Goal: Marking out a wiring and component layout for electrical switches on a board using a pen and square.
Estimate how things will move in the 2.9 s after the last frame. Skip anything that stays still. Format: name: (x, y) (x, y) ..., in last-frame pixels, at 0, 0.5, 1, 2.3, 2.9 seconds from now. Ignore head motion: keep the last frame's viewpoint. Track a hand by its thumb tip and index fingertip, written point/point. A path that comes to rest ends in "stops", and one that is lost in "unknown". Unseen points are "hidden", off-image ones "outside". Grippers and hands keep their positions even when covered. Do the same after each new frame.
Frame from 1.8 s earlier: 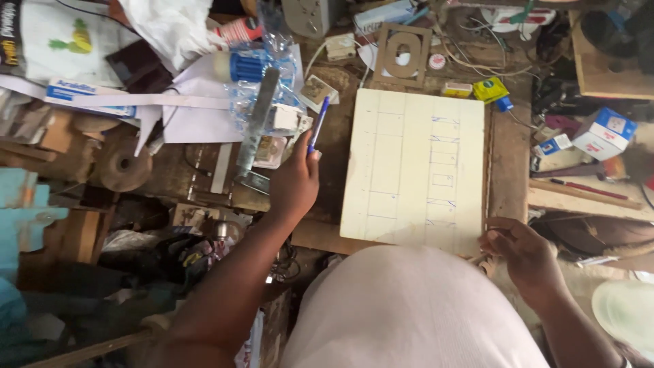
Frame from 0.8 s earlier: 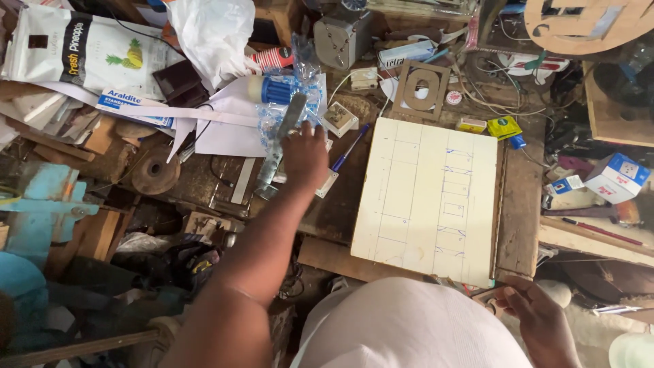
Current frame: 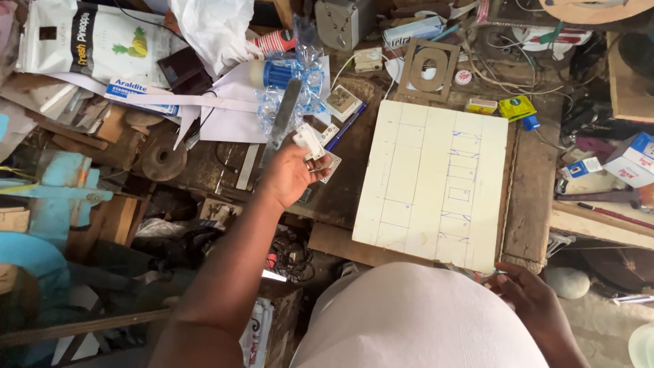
blue ballpoint pen: (346, 125) (346, 125) (346, 125) (358, 117) (358, 105)
small white electrical fitting: (309, 141) (318, 163) (332, 173) hidden hidden
left hand: (309, 149)/(314, 135) (325, 168)/(313, 152) (338, 182)/(328, 159) (343, 139)/(337, 135) (343, 138)/(336, 131)
right hand: (503, 277)/(497, 270) (498, 278)/(492, 272) (496, 287)/(493, 277) (517, 288)/(513, 278) (548, 291)/(539, 282)

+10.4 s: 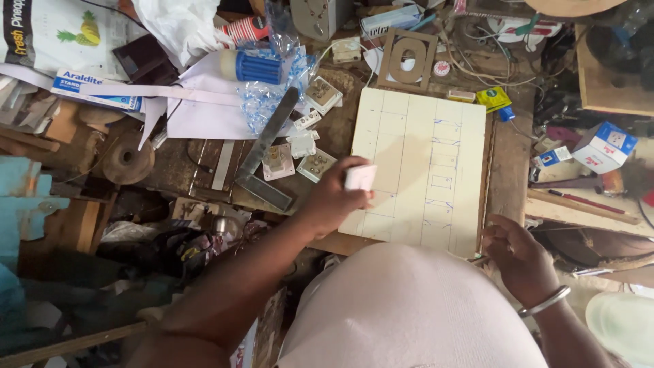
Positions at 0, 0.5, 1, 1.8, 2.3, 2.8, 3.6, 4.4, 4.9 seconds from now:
wooden box board with marked cream face: (416, 171) (414, 167) (439, 125) (420, 185) (425, 182) stops
small white electrical fitting: (302, 144) (302, 144) (302, 144) (302, 144) (302, 144) (302, 144) (303, 136) (397, 137) (423, 137)
pinkish-white square switch: (359, 178) (338, 209) (327, 199) (404, 188) (409, 197) stops
white square socket: (318, 166) (318, 166) (318, 166) (318, 166) (318, 166) (318, 166) (323, 154) (411, 157) (433, 165)
small white rectangular module: (307, 120) (307, 120) (307, 120) (307, 120) (307, 120) (307, 120) (307, 120) (307, 120) (348, 131)
left hand: (370, 198)/(371, 168) (349, 208)/(350, 197) (337, 195)/(347, 185) (415, 201)/(414, 164) (315, 155)/(298, 124) (318, 185)/(314, 132) (326, 175)/(311, 140) (403, 175)/(397, 139) (342, 126)/(338, 108)
right hand: (489, 245)/(491, 221) (474, 203)/(470, 204) (506, 207)/(513, 164) (446, 255)/(441, 233) (447, 256)/(443, 232) (448, 254)/(444, 233) (449, 253)/(445, 230) stops

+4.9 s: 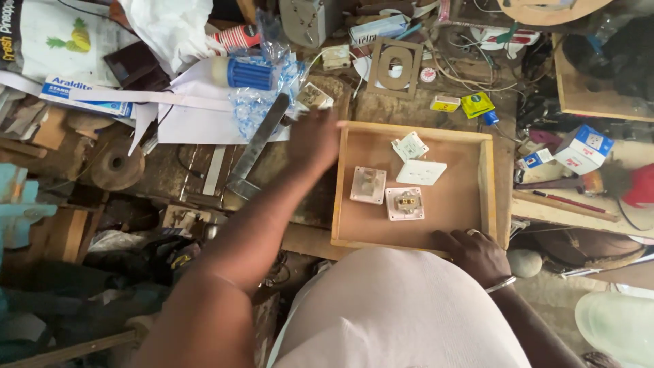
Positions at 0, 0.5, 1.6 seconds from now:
small white rectangular module: (339, 134) (378, 147) hidden
white square fitting with brass terminals: (314, 98) (314, 98) (388, 151)
left hand: (338, 133)/(334, 115) (376, 146)/(377, 131) (386, 158)/(387, 134)

